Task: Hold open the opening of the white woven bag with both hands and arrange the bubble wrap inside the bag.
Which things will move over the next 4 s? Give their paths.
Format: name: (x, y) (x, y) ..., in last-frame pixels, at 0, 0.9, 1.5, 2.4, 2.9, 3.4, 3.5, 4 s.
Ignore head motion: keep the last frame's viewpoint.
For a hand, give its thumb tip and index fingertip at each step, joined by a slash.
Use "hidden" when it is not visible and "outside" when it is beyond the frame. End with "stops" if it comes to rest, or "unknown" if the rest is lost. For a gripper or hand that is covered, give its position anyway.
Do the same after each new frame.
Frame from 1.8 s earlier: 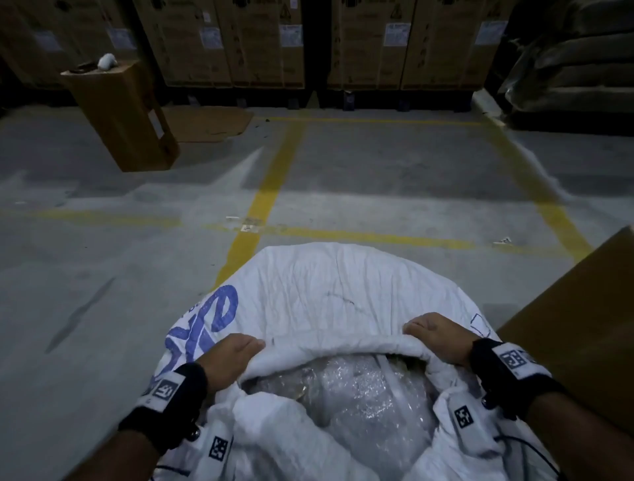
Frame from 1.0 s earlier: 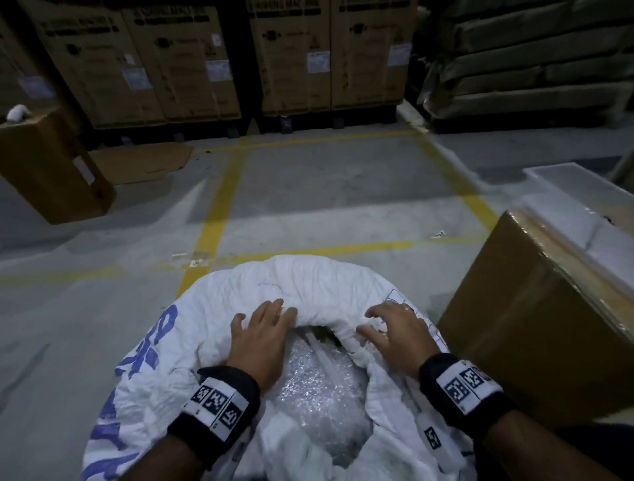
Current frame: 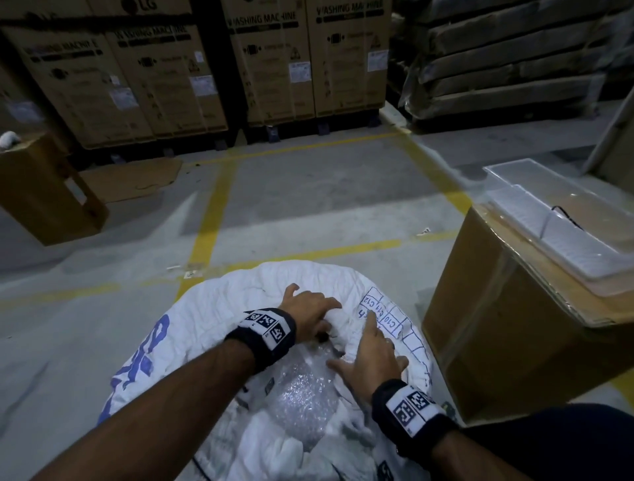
white woven bag: (277, 375) (287, 368) (287, 363) (275, 353) stops
left hand: (328, 321)/(338, 305) (333, 285)/(316, 296) (326, 274)/(320, 286) (327, 300)/(332, 291) (338, 282)/(327, 294) (331, 299)/(335, 304) (322, 297)/(326, 303) (326, 288)/(319, 293)
right hand: (328, 358)/(368, 313) (356, 338)/(392, 305) (325, 349)/(367, 309) (367, 309)/(361, 315) (368, 301)/(361, 320) (350, 336)/(381, 325) (376, 344)/(382, 333) (397, 371)/(392, 384)

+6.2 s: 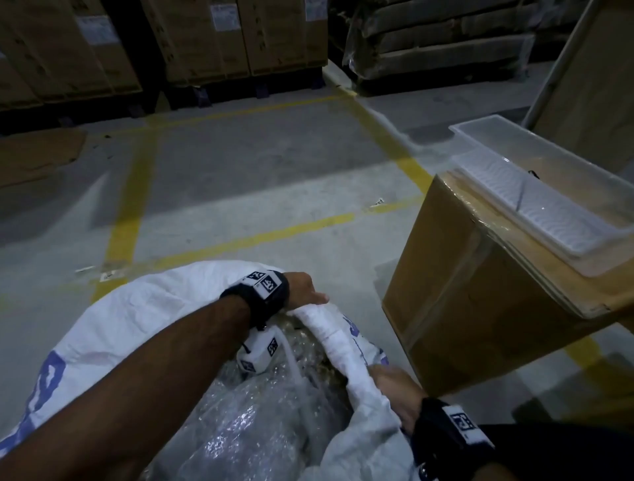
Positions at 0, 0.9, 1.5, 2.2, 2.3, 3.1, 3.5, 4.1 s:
white woven bag: (213, 379) (239, 434) outside outside outside (171, 465) (163, 461) (150, 472)
left hand: (327, 297)/(300, 303) (324, 331)/(314, 303) outside/(230, 456) outside/(236, 468) (170, 480)/(138, 457) outside outside outside
right hand: (360, 356)/(354, 380) (367, 378)/(381, 378) (417, 390)/(395, 372) (381, 424)/(359, 432) (342, 429)/(326, 439) (94, 480)/(67, 470) (56, 442)/(47, 458) (61, 410)/(61, 424)

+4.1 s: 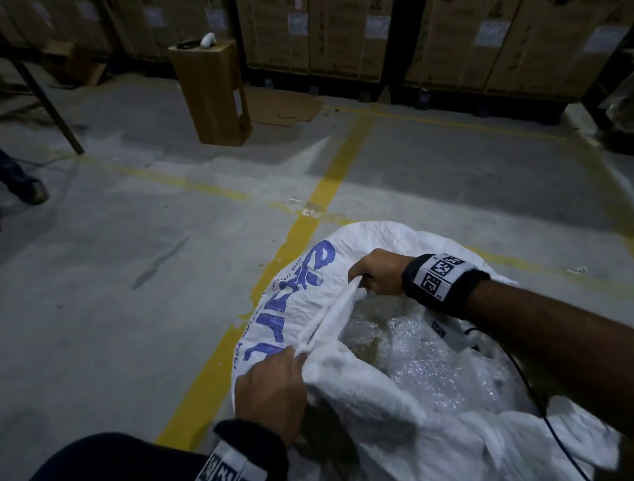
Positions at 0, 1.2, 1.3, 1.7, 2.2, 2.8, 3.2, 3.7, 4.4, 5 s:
white woven bag: (396, 352) (399, 363) (402, 363) (402, 361) (408, 357) (409, 358) (412, 366) (420, 385) (417, 387) (424, 386)
left hand: (302, 347)/(303, 355) (354, 370)/(306, 355) (371, 356)/(309, 346) (319, 348)/(320, 349) (302, 343)/(308, 366) (312, 360)/(303, 357) (315, 347)/(302, 362) (298, 327)/(296, 339) (283, 325)/(281, 340) (288, 321)/(288, 336)
right hand: (363, 281)/(355, 290) (362, 286)/(355, 291) (360, 288)/(354, 293) (349, 306)/(344, 298) (318, 314)/(339, 317) (314, 314)/(332, 315) (324, 393)/(343, 380) (353, 464)/(373, 436) (354, 428)/(347, 400) (326, 391)/(326, 347)

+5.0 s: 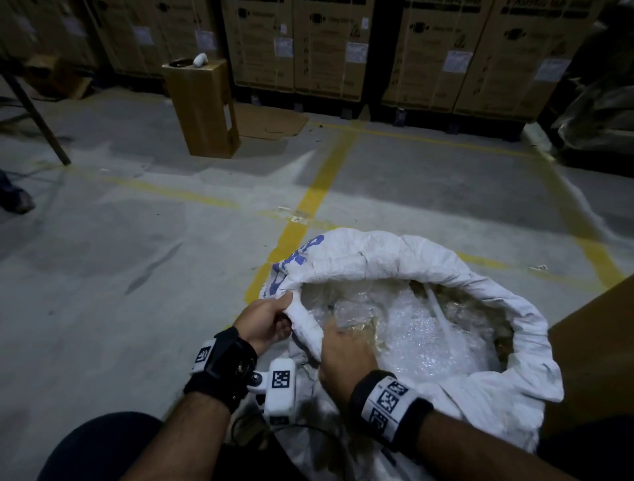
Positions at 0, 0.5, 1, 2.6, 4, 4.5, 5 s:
white woven bag: (408, 345) (401, 348) (401, 353) (399, 351) (397, 350) (409, 343) (407, 326)
left hand: (294, 296)/(294, 307) (312, 323)/(283, 332) (296, 330)/(302, 334) (314, 318)/(287, 337) (310, 361)/(313, 360) (304, 349)/(314, 340) (304, 328)/(321, 306)
right hand: (327, 353)/(326, 318) (316, 372)/(323, 344) (376, 393)/(378, 398) (364, 373)/(361, 372) (386, 369)/(373, 387) (413, 367)/(400, 355) (400, 326)/(401, 333)

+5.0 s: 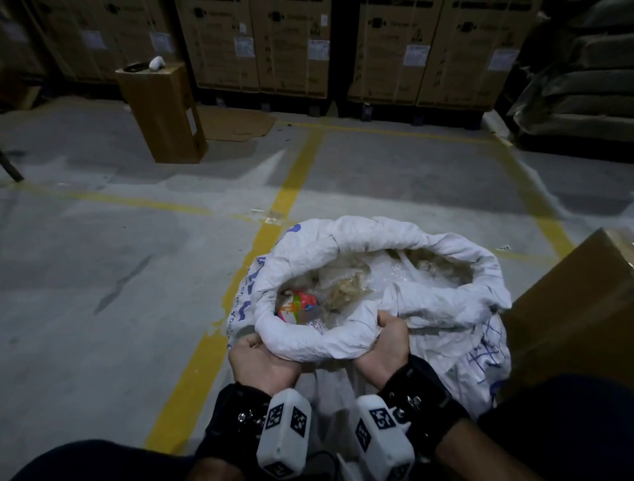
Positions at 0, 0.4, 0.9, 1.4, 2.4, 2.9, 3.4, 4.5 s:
white woven bag: (369, 317) (368, 334) (367, 337) (369, 337) (362, 341) (364, 327) (356, 319) (354, 328)
left hand: (269, 330)/(286, 306) (315, 348)/(329, 354) (331, 362)/(295, 375) (287, 369)/(291, 381) (289, 367)/(296, 378) (294, 355)/(302, 351) (288, 326)/(304, 335) (291, 370)/(276, 374)
right hand: (363, 318)/(362, 325) (338, 349)/(331, 358) (340, 392)/(351, 394) (359, 380)/(367, 395) (372, 358)/(373, 362) unknown

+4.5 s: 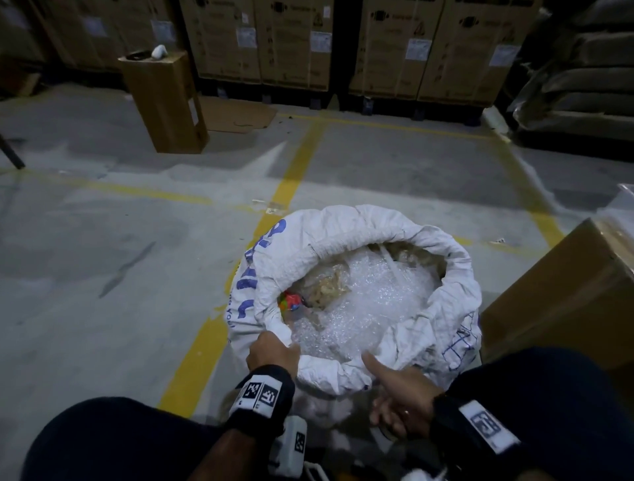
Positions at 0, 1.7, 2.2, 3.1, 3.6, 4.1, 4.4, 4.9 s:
white woven bag: (354, 305) (355, 303) (345, 298) (345, 305) (342, 303) (342, 294) (337, 300) (341, 300)
right hand: (362, 349)/(372, 400) (383, 327)/(404, 347) (374, 373)/(363, 330) (380, 369)/(375, 364) (375, 386)/(375, 362) (370, 358)/(363, 323) (364, 370)/(359, 354) (371, 342)/(389, 345)

